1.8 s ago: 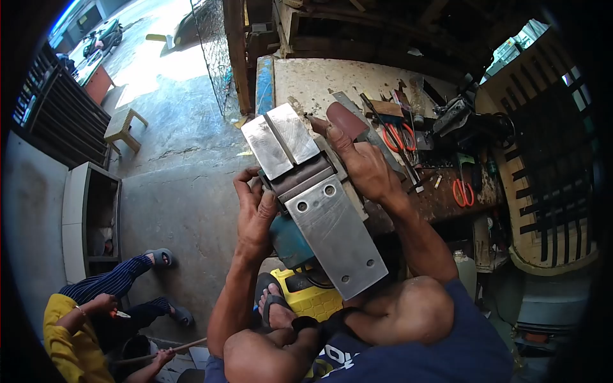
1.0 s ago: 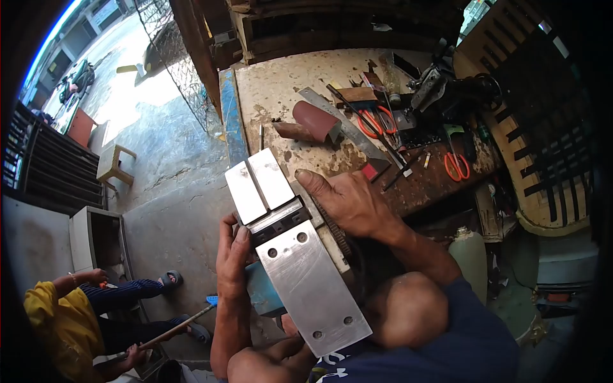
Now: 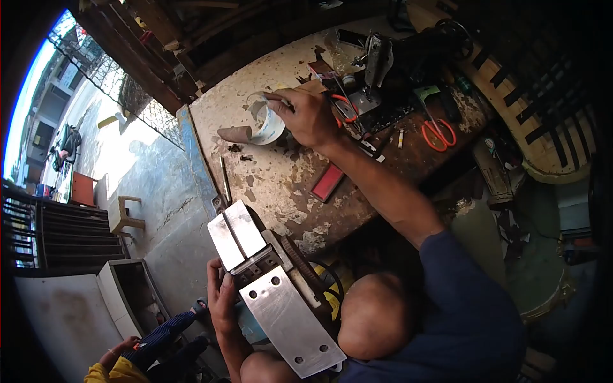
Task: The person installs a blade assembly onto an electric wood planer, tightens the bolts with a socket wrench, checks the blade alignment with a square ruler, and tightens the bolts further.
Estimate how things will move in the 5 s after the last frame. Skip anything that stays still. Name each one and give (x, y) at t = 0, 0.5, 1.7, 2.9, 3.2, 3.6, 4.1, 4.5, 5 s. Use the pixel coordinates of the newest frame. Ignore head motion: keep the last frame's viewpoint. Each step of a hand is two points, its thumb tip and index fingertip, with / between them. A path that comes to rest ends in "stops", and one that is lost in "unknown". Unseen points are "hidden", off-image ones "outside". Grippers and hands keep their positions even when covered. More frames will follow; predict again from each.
curled maroon sandpaper: (265, 120) (315, 57) stops
dark slotted planer blade: hidden hidden (363, 141) (232, 222) (233, 228) (212, 249) (252, 267) stops
left hand: (229, 276)/(227, 258) (227, 280)/(223, 260) (229, 280)/(225, 258) (208, 240)/(203, 205) (206, 238)/(205, 207) (197, 261)/(203, 247) (230, 284)/(221, 271) (232, 284)/(225, 276) (233, 282)/(227, 277)
right hand: (269, 110)/(273, 93) (350, 132)/(351, 126) (365, 147)/(369, 138) (229, 214)/(216, 208) (229, 219)/(216, 210) (231, 258)/(203, 252) (257, 262)/(252, 245) (263, 263)/(259, 251) (264, 262)/(255, 245)

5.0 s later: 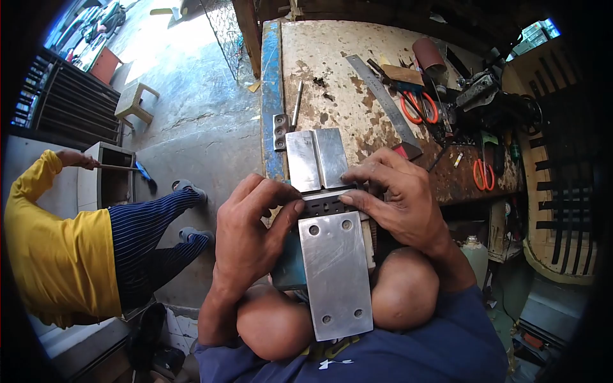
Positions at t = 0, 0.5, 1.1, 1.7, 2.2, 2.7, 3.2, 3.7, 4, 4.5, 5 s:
three-hole metal clamp plate: (281, 132) (279, 133) (268, 128) (234, 143) (251, 155) (293, 182) (323, 180) (322, 199) stops
left hand: (295, 207)/(291, 199) (285, 155)/(272, 111) (277, 143)/(261, 113) (233, 149)/(240, 125) (239, 163)/(248, 152) (269, 192)/(267, 159) (294, 192)/(300, 167) (300, 210)/(298, 189) (303, 214)/(304, 191) (299, 213)/(295, 192) (295, 200)/(286, 197)
right hand: (349, 199)/(350, 176) (386, 175)/(383, 161) (385, 165)/(382, 153) (362, 182)/(362, 151) (337, 198)/(342, 143) (347, 188)/(343, 145) (357, 194)/(352, 160) (356, 200)/(354, 185) (357, 200)/(354, 182) (354, 204)/(352, 185) (347, 195)/(349, 179)

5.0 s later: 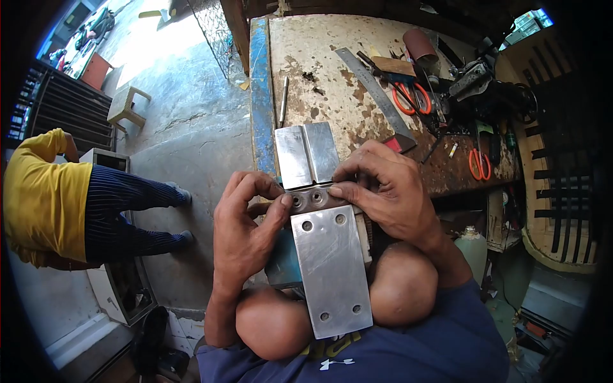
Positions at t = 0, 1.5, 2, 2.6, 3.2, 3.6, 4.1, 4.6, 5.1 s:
short hex bolt: (317, 91) (304, 199) hidden hidden (321, 192) stops
short hex bolt: hidden hidden hidden hidden (305, 78) (305, 78) (320, 72) (272, 206) (275, 206)
right hand: (338, 191)/(341, 175) (337, 208)/(317, 193) (314, 203)/(333, 194) (315, 198)/(341, 188) (420, 104)/(419, 89) (399, 103)/(397, 87) (323, 76)/(321, 75) (311, 201)/(293, 185) (315, 210)/(303, 200)

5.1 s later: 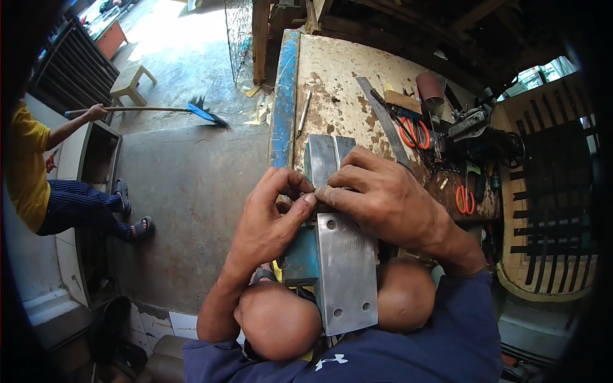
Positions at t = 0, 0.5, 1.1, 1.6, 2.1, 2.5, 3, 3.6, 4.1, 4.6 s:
three-hole metal clamp plate: (326, 204) (321, 204) hidden hidden (343, 201) stops
short hex bolt: (317, 193) (311, 197) hidden hidden (332, 199) stops
short hex bolt: hidden hidden hidden hidden hidden (350, 111) (360, 194) hidden hidden hidden
left hand: (311, 199)/(307, 190) (304, 203)/(302, 181) (311, 211)/(301, 182) (315, 211)/(304, 182) (314, 212)/(307, 183) (317, 197)/(315, 180) (326, 199)/(320, 184) (323, 201)/(320, 186) stops
right hand: (342, 208)/(334, 196) (336, 208)/(336, 199) (327, 197)/(343, 184) (329, 196)/(342, 186) (341, 87)/(343, 80) (358, 115)/(354, 110) (374, 203)/(372, 189) (375, 205)/(372, 195) (374, 207)/(375, 198) (371, 210)/(373, 203)

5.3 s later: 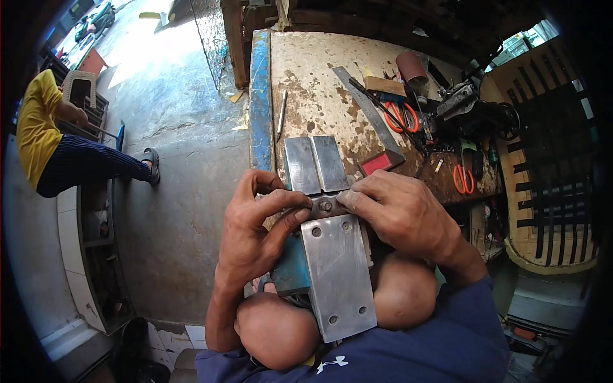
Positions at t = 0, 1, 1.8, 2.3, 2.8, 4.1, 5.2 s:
black T-handle socket wrench: (386, 111) (386, 111) (386, 111) (386, 111) (386, 111) (386, 111) (428, 126)
left hand: (300, 215)/(303, 201) (295, 218)/(293, 195) (289, 218)/(287, 199) (287, 217)/(286, 199) (284, 216)/(289, 197) (303, 212)/(305, 198) (306, 213)/(304, 195)
right hand: (360, 214)/(357, 202) (375, 184)/(377, 173) (370, 201)/(367, 179) (377, 195)/(374, 177) (368, 202)/(364, 187) (351, 194)/(371, 186) (438, 106)/(440, 98)

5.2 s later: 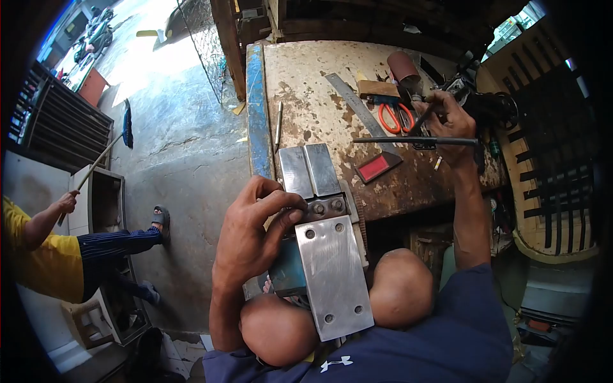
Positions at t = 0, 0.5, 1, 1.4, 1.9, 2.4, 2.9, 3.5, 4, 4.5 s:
electric wood planer: (323, 237) (321, 240) (316, 242) (317, 241) (313, 244) (307, 247) (305, 248) (316, 247) stops
three-hole metal clamp plate: (321, 209) (315, 210) (309, 214) (310, 213) (306, 214) (304, 216) (301, 218) (309, 216) stops
black T-handle socket wrench: (420, 124) (449, 171) (419, 166) (410, 165) (406, 170) (398, 144) (392, 133) (385, 148) (383, 137) (381, 136)
left hand: (300, 219)/(297, 203) (296, 217)/(292, 198) (283, 231)/(276, 214) (286, 231)/(280, 212) (287, 233)/(287, 218) stops
right hand: (426, 104)/(428, 96) (513, 140)/(469, 156) (456, 156)/(415, 160) (423, 162)/(390, 160) (383, 186)/(385, 158) (399, 155)/(388, 121) (373, 131)/(364, 118) (356, 146)/(350, 146) (348, 143)/(343, 116) (340, 144)/(336, 124)

